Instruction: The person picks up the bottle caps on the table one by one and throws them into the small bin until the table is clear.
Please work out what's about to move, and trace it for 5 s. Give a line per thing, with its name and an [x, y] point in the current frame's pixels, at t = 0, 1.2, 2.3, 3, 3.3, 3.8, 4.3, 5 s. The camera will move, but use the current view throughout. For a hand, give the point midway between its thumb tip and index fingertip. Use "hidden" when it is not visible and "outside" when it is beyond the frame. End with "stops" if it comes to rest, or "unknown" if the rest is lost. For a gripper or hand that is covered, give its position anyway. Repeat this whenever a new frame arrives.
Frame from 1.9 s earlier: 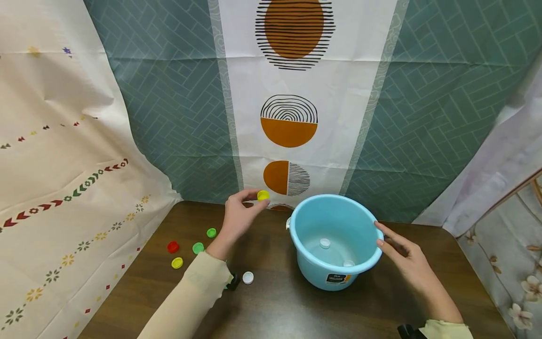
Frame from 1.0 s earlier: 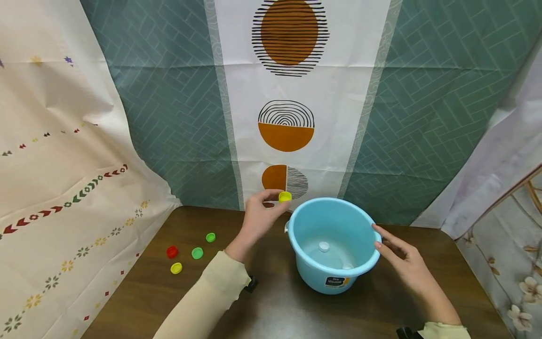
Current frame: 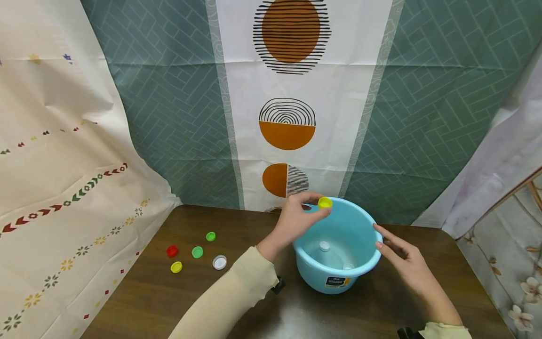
yellow bottle cap: [325, 202] [311, 249] stops
left hand: [326, 204] [327, 203] [289, 192] [244, 210] [242, 228] [249, 261] [250, 277] [247, 282]

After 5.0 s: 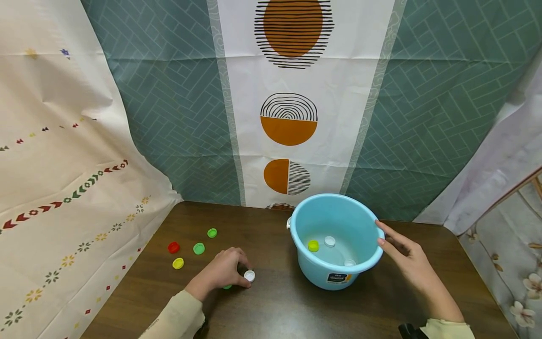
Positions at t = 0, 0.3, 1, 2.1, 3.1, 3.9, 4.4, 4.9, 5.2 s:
white bottle cap: [249, 276] [250, 274] [253, 242] [250, 212] [277, 194] [310, 190] [326, 192] [338, 196] [342, 197]
left hand: [249, 279] [249, 277] [252, 245] [250, 213] [278, 195] [311, 191] [327, 194] [339, 197] [344, 198]

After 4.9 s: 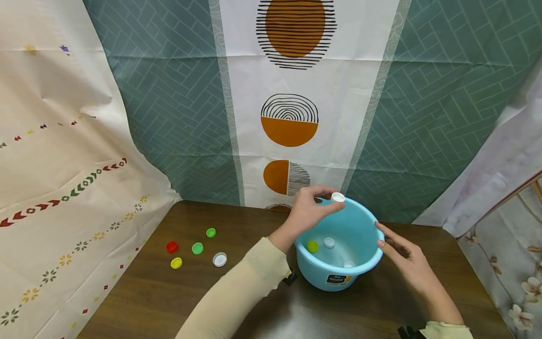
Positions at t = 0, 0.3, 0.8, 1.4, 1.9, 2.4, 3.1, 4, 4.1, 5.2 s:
white bottle cap: [338, 198] [343, 199] [323, 249] stops
left hand: [340, 199] [345, 200] [347, 201] [341, 200] [323, 192] [284, 191] [231, 223] [224, 260] stops

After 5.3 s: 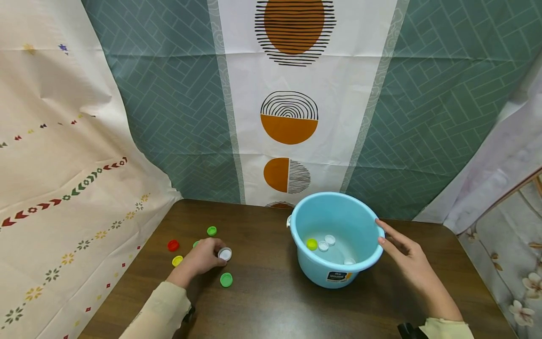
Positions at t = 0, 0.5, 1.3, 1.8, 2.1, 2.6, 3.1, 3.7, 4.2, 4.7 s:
clear-rimmed white bottle cap: [224, 254] [229, 243] [240, 218] [246, 208] [251, 202] [271, 195] [290, 192] [314, 192] [329, 195] [340, 199]
left hand: [224, 257] [229, 246] [240, 219] [245, 209] [251, 203] [270, 195] [289, 193] [315, 191] [331, 196] [342, 199]

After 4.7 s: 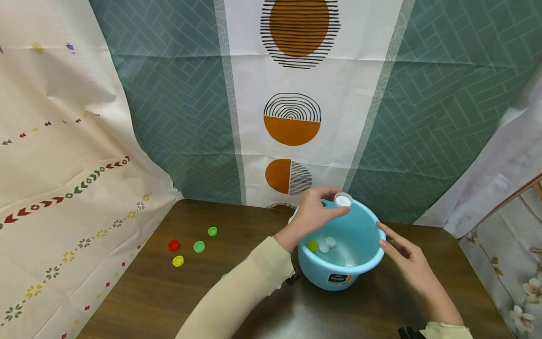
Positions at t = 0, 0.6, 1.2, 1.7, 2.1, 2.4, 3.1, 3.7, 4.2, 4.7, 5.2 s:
left hand: [344, 201] [353, 205] [353, 206] [349, 203] [326, 194] [299, 190] [235, 198] [215, 212] [211, 224] [212, 232] [212, 235]

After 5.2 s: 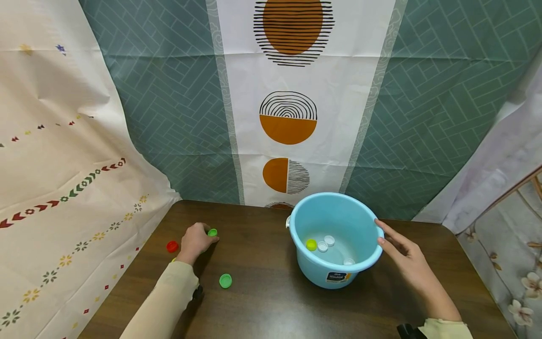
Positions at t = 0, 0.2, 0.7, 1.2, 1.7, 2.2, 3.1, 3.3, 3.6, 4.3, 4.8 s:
bright green bottle cap: [213, 233] [213, 233] [215, 233] [223, 224] [238, 211] [251, 198] [280, 190] [289, 188] [304, 188] [327, 193] [343, 197]
left hand: [210, 235] [211, 236] [212, 236] [220, 226] [237, 211] [251, 198] [280, 190] [290, 189] [303, 189] [328, 193] [344, 197]

